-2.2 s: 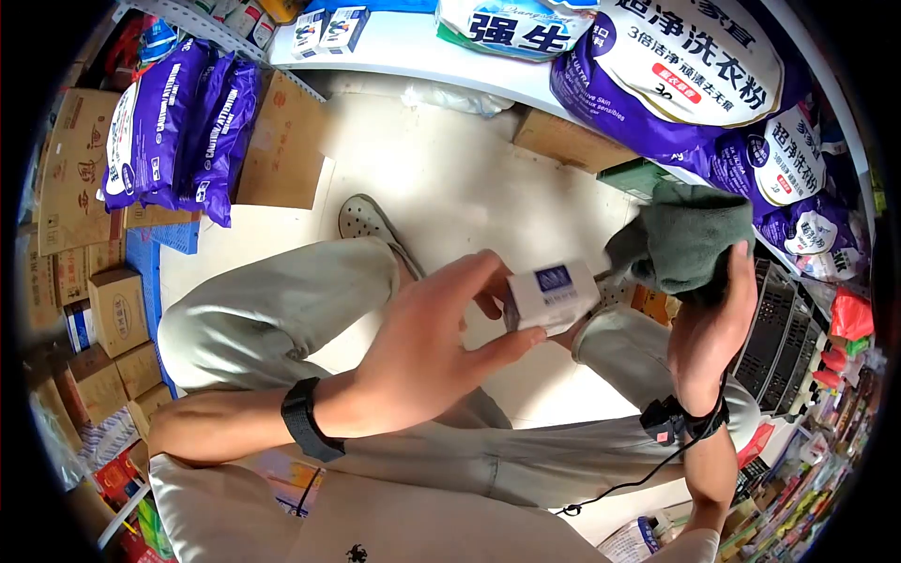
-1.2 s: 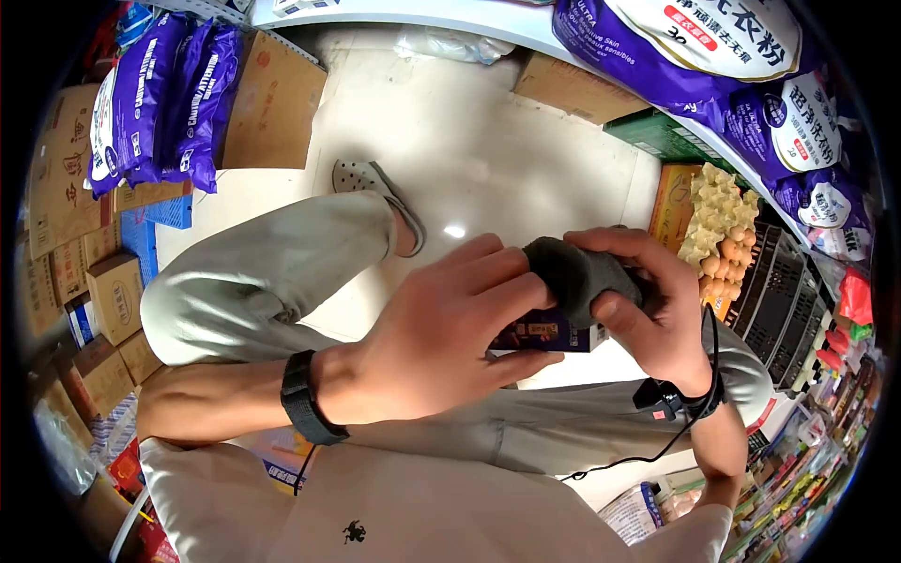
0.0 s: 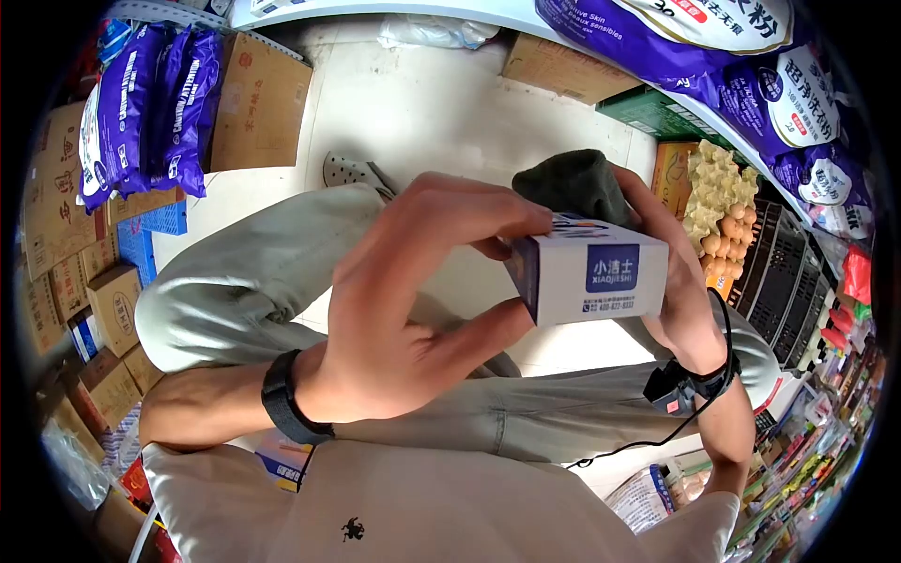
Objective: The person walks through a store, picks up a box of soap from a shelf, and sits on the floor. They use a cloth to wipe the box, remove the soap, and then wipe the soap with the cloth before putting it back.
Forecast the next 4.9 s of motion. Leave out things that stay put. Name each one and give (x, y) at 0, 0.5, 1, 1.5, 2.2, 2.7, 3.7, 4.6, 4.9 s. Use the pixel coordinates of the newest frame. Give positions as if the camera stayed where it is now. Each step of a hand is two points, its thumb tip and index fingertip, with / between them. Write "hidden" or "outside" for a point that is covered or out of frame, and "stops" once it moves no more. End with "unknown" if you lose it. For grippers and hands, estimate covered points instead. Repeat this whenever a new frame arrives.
white and blue soap box: (587, 269) (576, 231) (592, 235) (668, 285) (625, 315) (620, 319) (613, 330) stops
dark green cloth: (574, 183) (648, 284) (691, 227) (732, 226) (694, 251) (686, 257) stops
left hand: (514, 299)/(518, 213) (525, 307)/(501, 197) (512, 289)/(517, 176) (525, 305)/(561, 205) (525, 335)/(552, 255) (518, 333)/(543, 264) (512, 316)/(522, 287) (513, 319)/(521, 285) (515, 332)/(526, 283)
right hand: (668, 248)/(588, 170) (602, 320)/(581, 176) (649, 311)/(636, 194) (728, 305)/(690, 180) (691, 336)/(658, 215) (681, 344)/(643, 236) stops

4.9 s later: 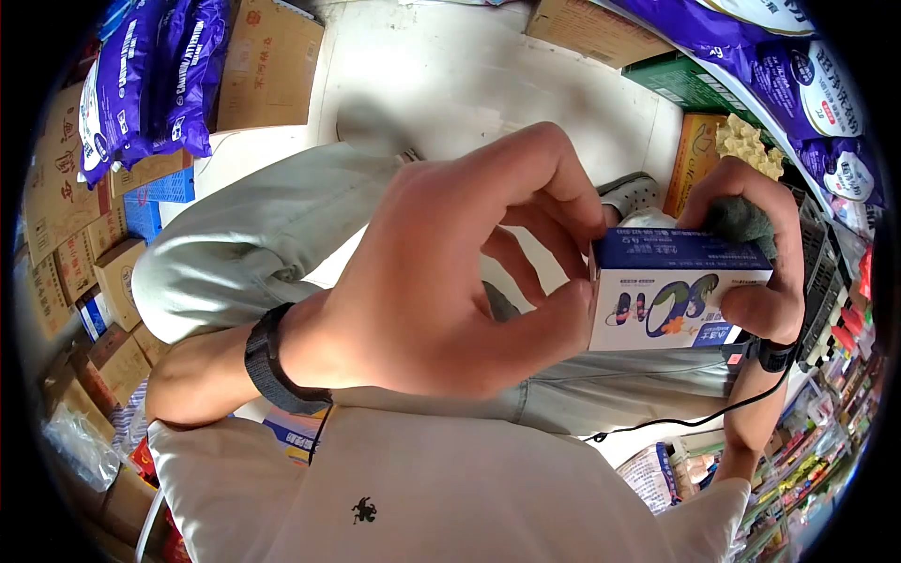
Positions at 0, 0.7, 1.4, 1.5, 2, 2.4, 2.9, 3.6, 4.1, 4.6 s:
white and blue soap box: (673, 290) (671, 276) (659, 271) (651, 267) (642, 265) (654, 285) (567, 164) (584, 244) (600, 175) (582, 188)
dark green cloth: (738, 220) (735, 204) (699, 185) (691, 184) (690, 192) (690, 203) (662, 175) (611, 171) (656, 149) (653, 182)
left hand: (567, 287)/(581, 229) (569, 319)/(586, 205) (557, 328)/(625, 199) (547, 315)/(620, 198) (543, 297)/(605, 199) (552, 293)/(601, 217) (559, 199)/(514, 145) (552, 282)/(545, 204) (593, 189)/(577, 113) (572, 165)/(564, 90)
right hand: (732, 319)/(704, 185) (730, 300)/(699, 164) (713, 256)/(658, 174) (701, 254)/(652, 173) (690, 270)/(646, 177) (705, 264)/(655, 172) (678, 169)/(675, 121) (646, 210)/(639, 152) (674, 153)/(647, 116) (685, 165)/(638, 136)

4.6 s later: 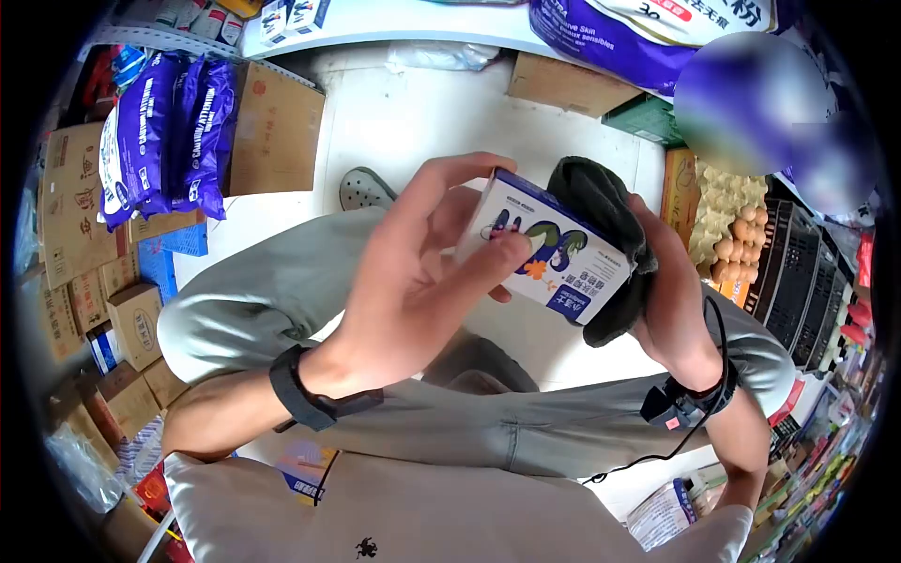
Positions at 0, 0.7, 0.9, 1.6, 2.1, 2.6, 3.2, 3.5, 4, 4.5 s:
white and blue soap box: (546, 246) (513, 237) (369, 35) outside outside stops
dark green cloth: (608, 232) (547, 330) (574, 248) (565, 236) (655, 134) (643, 142) (614, 114) (620, 152) (576, 178) (562, 182)
left hand: (506, 236)/(502, 169) (509, 216)/(501, 173) (334, 13)/(327, 4) outside (655, 139)/(657, 65) outside/(523, 2) (655, 64)/(639, 111) (663, 101)/(648, 137) (617, 95)/(612, 129) (593, 113)/(596, 132)
right hand: (634, 212)/(593, 191) (558, 277)/(543, 245) (584, 239)/(570, 214) (580, 216)/(558, 195) (679, 142)/(655, 105) (690, 135)/(661, 101) (620, 146)/(617, 85) (622, 163)/(615, 108) (590, 180)/(587, 117) (577, 175)/(568, 130)

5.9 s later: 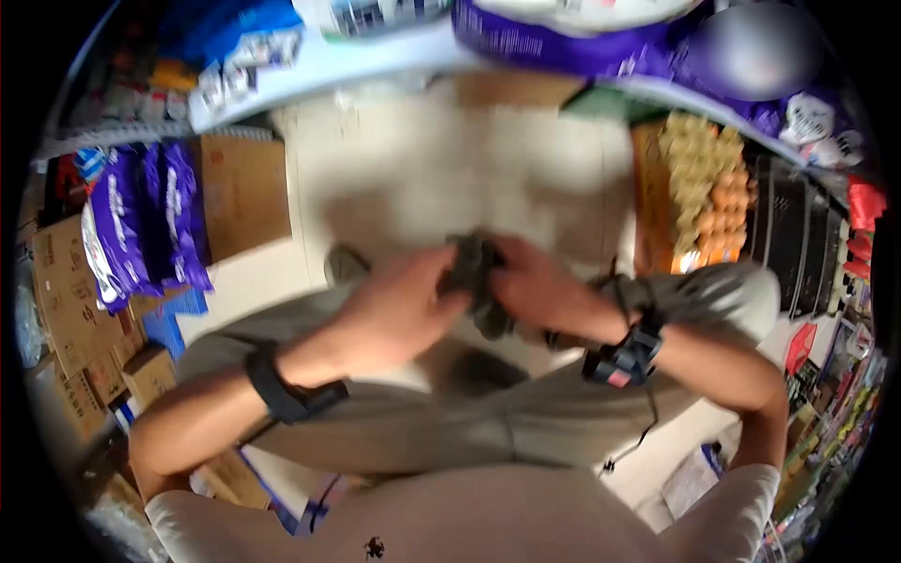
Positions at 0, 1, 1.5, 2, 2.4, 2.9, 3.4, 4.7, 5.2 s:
dark green cloth: (476, 279) (521, 310) (489, 216) (468, 231) (476, 214) (468, 199) (467, 124) (492, 321) outside
left hand: (459, 293)/(458, 278) (517, 276)/(515, 251) (467, 219)/(459, 186) (443, 245)/(426, 237) (474, 251)/(456, 242) (466, 181)/(437, 185) (389, 131)/(375, 147) (410, 284)/(375, 305) (394, 76)/(413, 97)
right hand: (489, 270)/(468, 254) (530, 262)/(524, 255) (494, 243)/(527, 167) (486, 226)/(488, 173) (489, 201)/(485, 171) (479, 198)/(476, 163) (543, 137)/(540, 119) (587, 244)/(572, 232) (685, 31)/outside

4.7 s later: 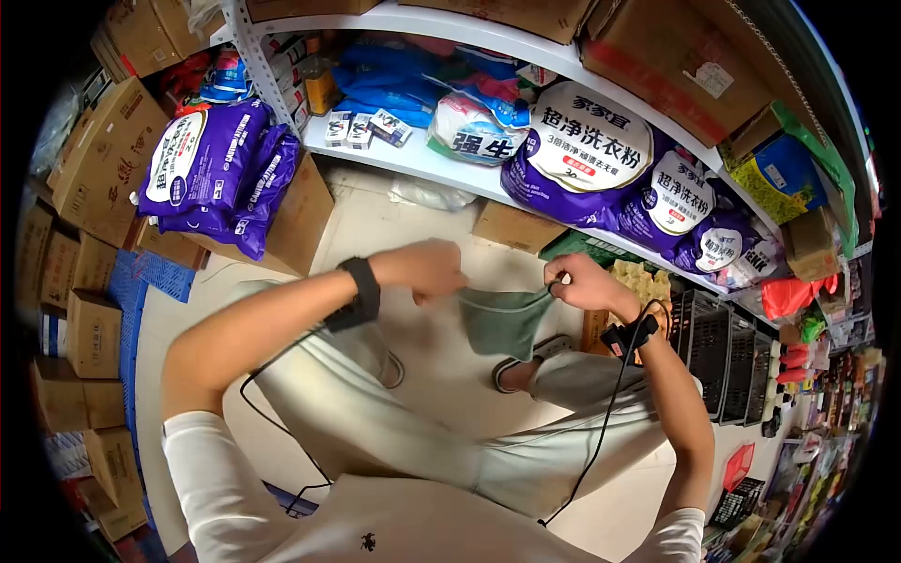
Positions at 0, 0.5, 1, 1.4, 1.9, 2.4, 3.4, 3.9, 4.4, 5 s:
dark green cloth: (503, 320) (557, 146) (518, 165) (566, 138) (538, 133) (566, 154) (572, 192) (516, 290) (477, 273) (481, 261)
left hand: (469, 278)/(440, 288) (504, 178)/(498, 193) (411, 330)/(399, 322) (394, 303)/(393, 290) (391, 312)/(393, 308) (394, 299)/(388, 293) (424, 295)/(421, 293) (455, 306)/(451, 274) (469, 279)/(462, 272) (415, 259)/(422, 255)
right hand: (559, 285)/(551, 281) (613, 184)/(615, 162) (548, 172)/(533, 150) (607, 139)/(616, 122) (540, 134)/(546, 109) (608, 150)/(603, 122) (594, 188)/(590, 173) (523, 272)/(519, 262) (491, 282)/(494, 271) (536, 248)/(536, 239)

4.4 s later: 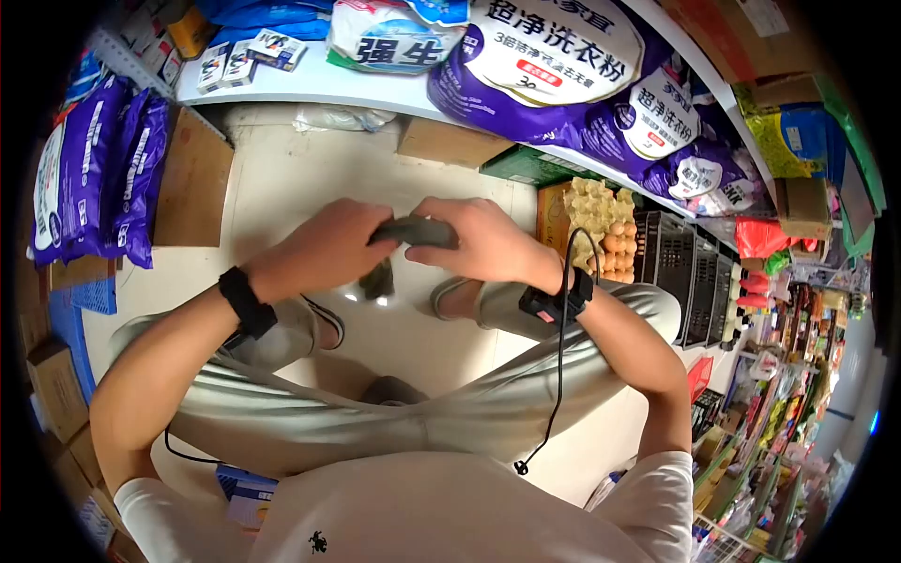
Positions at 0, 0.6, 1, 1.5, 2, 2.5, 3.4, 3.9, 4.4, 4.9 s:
dark green cloth: (401, 239) (406, 214) (466, 196) (363, 261) (370, 227) (387, 229) (419, 254) (428, 245) (417, 250) (432, 233)
left hand: (391, 250)/(381, 239) (317, 228)/(324, 221) (356, 244)/(359, 210) (381, 230)/(371, 225) (401, 212)/(395, 199) (409, 221)/(409, 198) (402, 243)/(430, 194) (402, 209)/(409, 199) (412, 210)/(412, 204) (414, 203)/(407, 203)
right hand: (423, 253)/(426, 233) (483, 190)/(481, 176) (462, 204)/(459, 201) (432, 218)/(428, 197) (423, 240)/(412, 198) (428, 229)/(422, 203) (420, 258)/(424, 264) (436, 218)/(435, 231) (437, 215)/(437, 223) (434, 224)/(431, 213)

